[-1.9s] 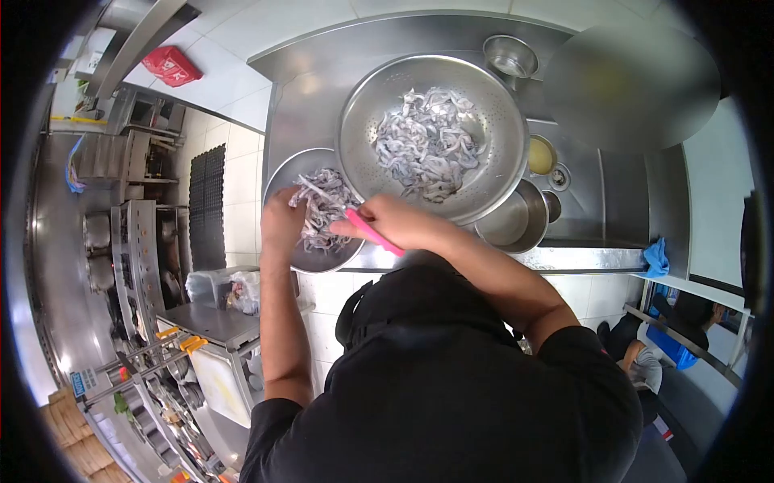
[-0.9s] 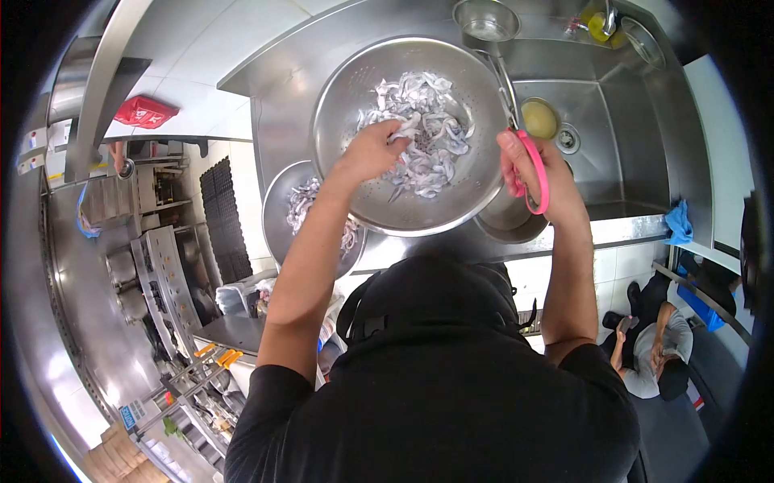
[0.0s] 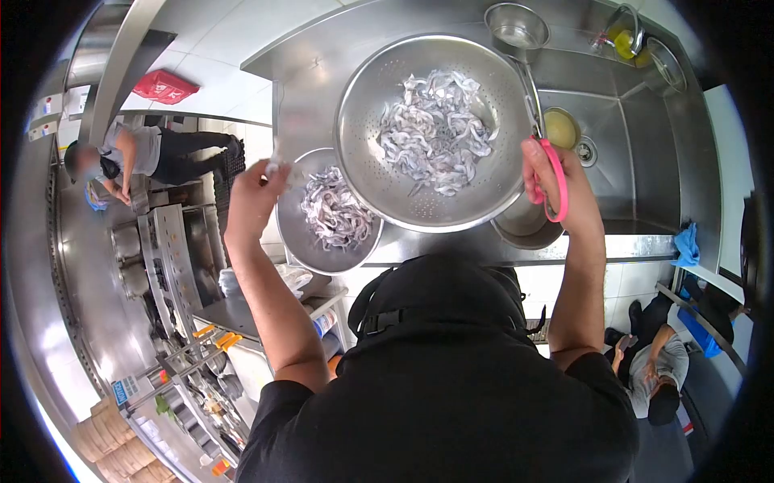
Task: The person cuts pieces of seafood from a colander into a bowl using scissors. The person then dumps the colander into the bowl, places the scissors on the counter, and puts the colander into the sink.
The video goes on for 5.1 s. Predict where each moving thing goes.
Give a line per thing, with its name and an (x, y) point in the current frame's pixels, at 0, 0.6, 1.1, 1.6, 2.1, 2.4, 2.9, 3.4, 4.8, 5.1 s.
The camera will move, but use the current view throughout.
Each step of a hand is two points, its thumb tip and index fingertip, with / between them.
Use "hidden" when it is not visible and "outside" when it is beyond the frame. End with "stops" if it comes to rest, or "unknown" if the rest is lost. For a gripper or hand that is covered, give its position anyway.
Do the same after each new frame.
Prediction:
pink-handled kitchen scissors: (543, 141) (537, 150) (539, 146) (522, 143) (521, 153) (535, 158) (534, 155) (528, 158) (505, 156) (513, 155)
pale squid piece: hidden hidden (408, 119) (276, 188) hidden hidden hidden hidden hidden hidden
pale squid piece: hidden hidden hidden hidden hidden (421, 141) (395, 110) (358, 106) (335, 173) hidden
left hand: (288, 169)/(286, 166) (414, 141)/(423, 112) (404, 128)/(402, 126) (272, 196)/(279, 191) (405, 155)/(407, 128) (414, 153)/(418, 136) (387, 120)/(390, 117) (348, 114)/(363, 84) (345, 168)/(346, 160) (398, 148)/(406, 138)
right hand: (523, 142)/(529, 178) (515, 153)/(527, 187) (520, 146)/(529, 182) (500, 145)/(512, 179) (498, 158)/(512, 190) (516, 159)/(523, 194) (514, 156)/(521, 187) (508, 162)/(516, 192) (482, 162)/(500, 189) (493, 160)/(508, 192)

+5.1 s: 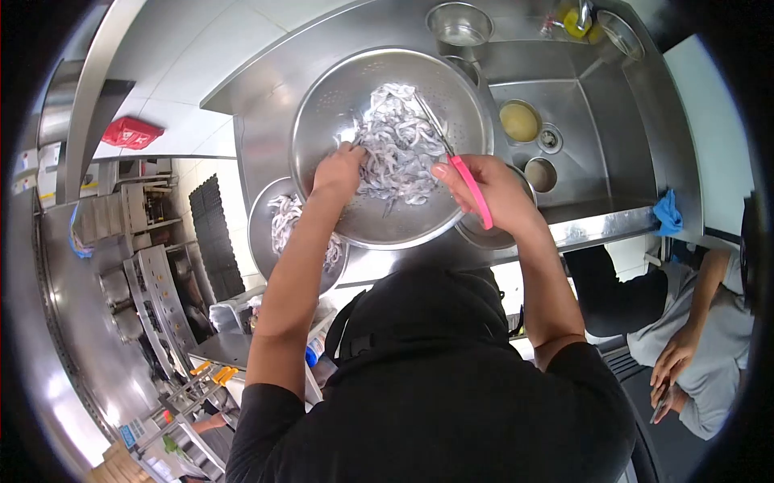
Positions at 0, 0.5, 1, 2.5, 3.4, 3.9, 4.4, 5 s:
pink-handled kitchen scissors: (455, 159) (469, 152) (460, 161) (355, 222) (260, 271) (262, 261) (270, 252) (275, 243)
pale squid piece with long tentacles: hidden (355, 154) (331, 131) (313, 202) (232, 260) (247, 252) (260, 244) (268, 235)
left hand: (353, 168)/(361, 156) (353, 162)/(347, 150) (323, 137)/(318, 130) (321, 204)/(289, 157) (245, 268)/(244, 247) (255, 256)/(265, 247) (270, 250)/(273, 244) (262, 245)/(254, 229)
right hand: (433, 169)/(457, 197) (448, 160)/(468, 190) (439, 170)/(462, 200) (336, 241)/(372, 250) (251, 287)/(297, 288) (254, 280)/(298, 271) (256, 267)/(303, 268) (257, 251)/(303, 263)

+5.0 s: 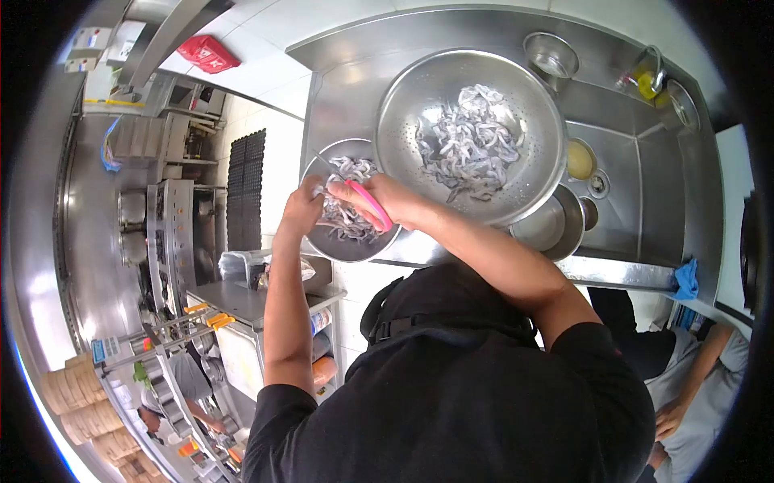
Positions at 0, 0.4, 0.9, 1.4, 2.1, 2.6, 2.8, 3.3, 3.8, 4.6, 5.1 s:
pink-handled kitchen scissors: (352, 185) (361, 189) (378, 190) (355, 187) (341, 197) (349, 191) (355, 193) (363, 177) (371, 187) (374, 208) (371, 212)
pale squid piece with long tentacles: (327, 186) (311, 182) (282, 149) (282, 154) (316, 180) (328, 175) (329, 182) (335, 196) (329, 191) (325, 174) (327, 178)
left hand: (319, 194)/(314, 177) (315, 180)/(314, 169) (283, 139)/(284, 133) (283, 146)/(282, 143) (330, 199)/(320, 167) (339, 189)/(344, 193) (342, 198)/(345, 198) (340, 209)/(335, 202) (331, 200)/(333, 178) (326, 186)/(325, 158) (327, 188)/(326, 160)
right hand: (332, 186)/(371, 214) (342, 189)/(369, 221) (363, 187)/(382, 228) (346, 175)/(350, 224) (325, 192)/(349, 229) (333, 181)/(352, 224) (335, 181)/(356, 224) (348, 169)/(377, 210) (354, 179)/(376, 219) (357, 214)/(399, 236) (354, 228)/(388, 233)

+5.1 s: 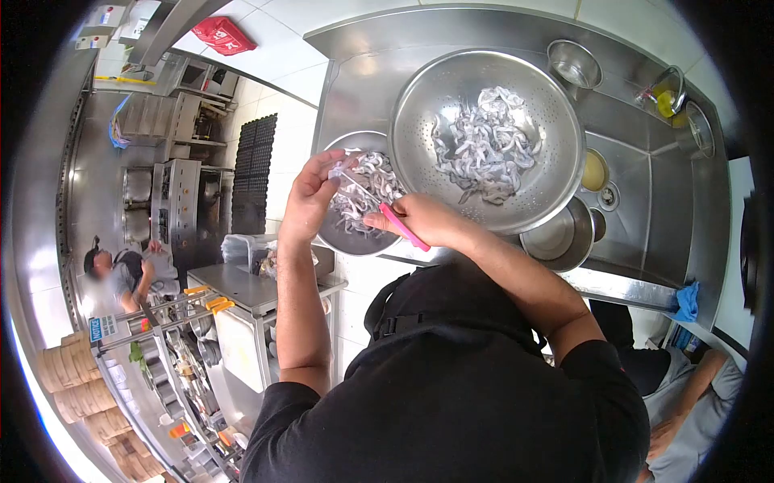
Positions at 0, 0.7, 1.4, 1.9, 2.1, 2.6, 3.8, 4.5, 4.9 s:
pink-handled kitchen scissors: (383, 209) (377, 213) (378, 211) (371, 209) (370, 210) (364, 209) (397, 213) (570, 166) (572, 169)
pale squid piece with long tentacles: (340, 170) (334, 178) (340, 178) (344, 193) (346, 196) (345, 197) (334, 186) hidden hidden
left hand: (339, 181)/(341, 152) (335, 188)/(336, 153) (341, 183)/(352, 180) (351, 198)/(356, 204) (350, 200)/(355, 207) (347, 202)/(353, 200) (321, 190)/(323, 179) (419, 133)/(417, 122) (485, 162)/(488, 152)
right hand: (365, 225)/(398, 231) (364, 233)/(387, 227) (363, 229)/(395, 228) (355, 230)/(391, 221) (357, 232)/(396, 224) (348, 225)/(385, 229) (384, 232)/(424, 239) (556, 161)/(559, 201) (558, 164)/(560, 202)

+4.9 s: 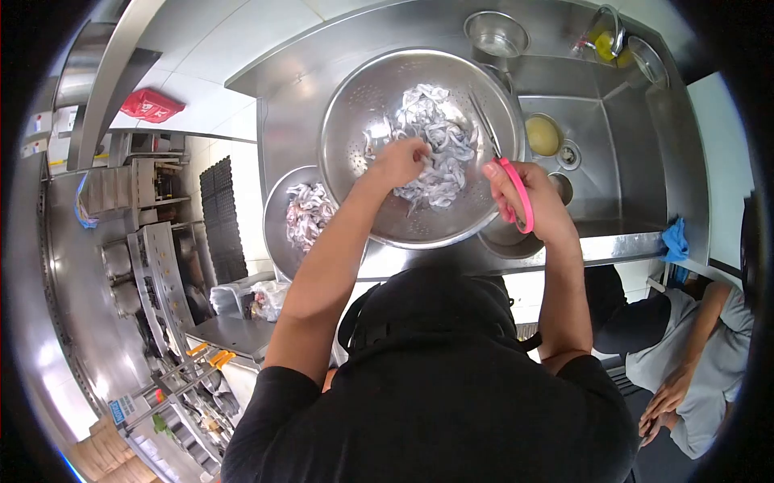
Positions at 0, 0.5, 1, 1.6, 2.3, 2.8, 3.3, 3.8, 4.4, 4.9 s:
pink-handled kitchen scissors: (502, 162) (493, 152) (494, 155) (460, 179) (391, 221) (392, 224) (399, 223) (378, 229) (345, 205) (345, 209)
grey squid tentacle piece: hidden hidden (389, 132) (334, 138) (328, 175) (326, 177) (303, 165) (279, 161) (295, 172) (320, 184)
left hand: (423, 167)/(424, 155) (400, 143)/(402, 127) (390, 137)/(383, 133) (338, 153)/(337, 130) (326, 187)/(332, 138) (331, 188)/(338, 160) (306, 167)/(301, 156) (282, 157)/(274, 161) (291, 176)/(281, 168) (324, 196)/(338, 185)
right hand: (483, 164)/(498, 199) (472, 157)/(491, 188) (473, 161)/(493, 192) (441, 190)/(465, 214) (376, 229)/(401, 259) (374, 235)/(402, 259) (382, 234)/(411, 258) (362, 242)/(393, 265) (343, 197)/(341, 246) (338, 206)/(356, 249)

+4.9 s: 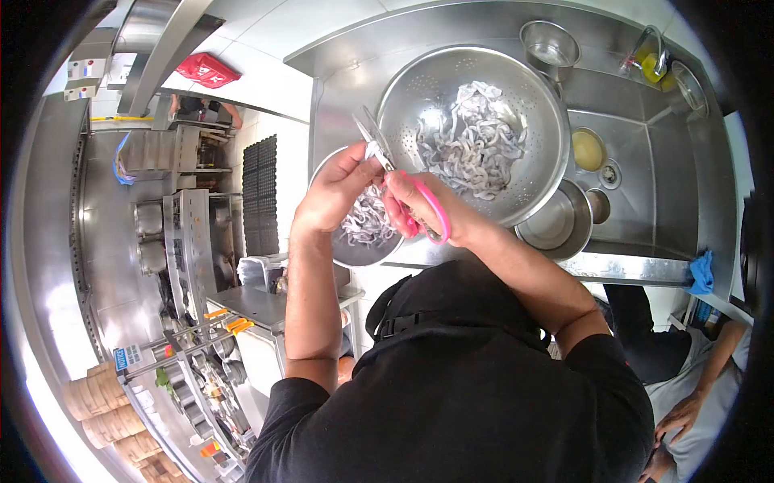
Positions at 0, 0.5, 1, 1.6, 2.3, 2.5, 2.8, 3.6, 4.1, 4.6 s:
pink-handled kitchen scissors: (398, 176) (416, 154) (544, 128) (565, 133) (564, 132) (558, 136) (530, 155) (459, 217) (462, 221) (477, 206)
grey squid tentacle piece: (375, 152) (363, 174) hidden hidden hidden hidden hidden hidden hidden hidden
grey squid tentacle piece: hidden hidden hidden hidden (455, 121) (438, 129) (415, 126) (413, 160) (406, 165) (331, 195)
left hand: (378, 163)/(393, 156) (364, 180)/(370, 179) (343, 199)/(331, 184) (476, 105)/(473, 83) (461, 131)/(453, 129) (444, 139)/(443, 138) (422, 145)/(428, 124) (414, 173)/(413, 154) (400, 155)/(405, 155) (337, 196)/(319, 175)
right hand: (393, 170)/(401, 218) (417, 149)/(428, 200) (532, 121)/(530, 163) (553, 130)/(548, 167) (549, 128)/(547, 167) (541, 133)/(543, 172) (512, 155)/(519, 192) (440, 225)/(466, 251) (446, 226)/(465, 255) (463, 210)/(478, 243)

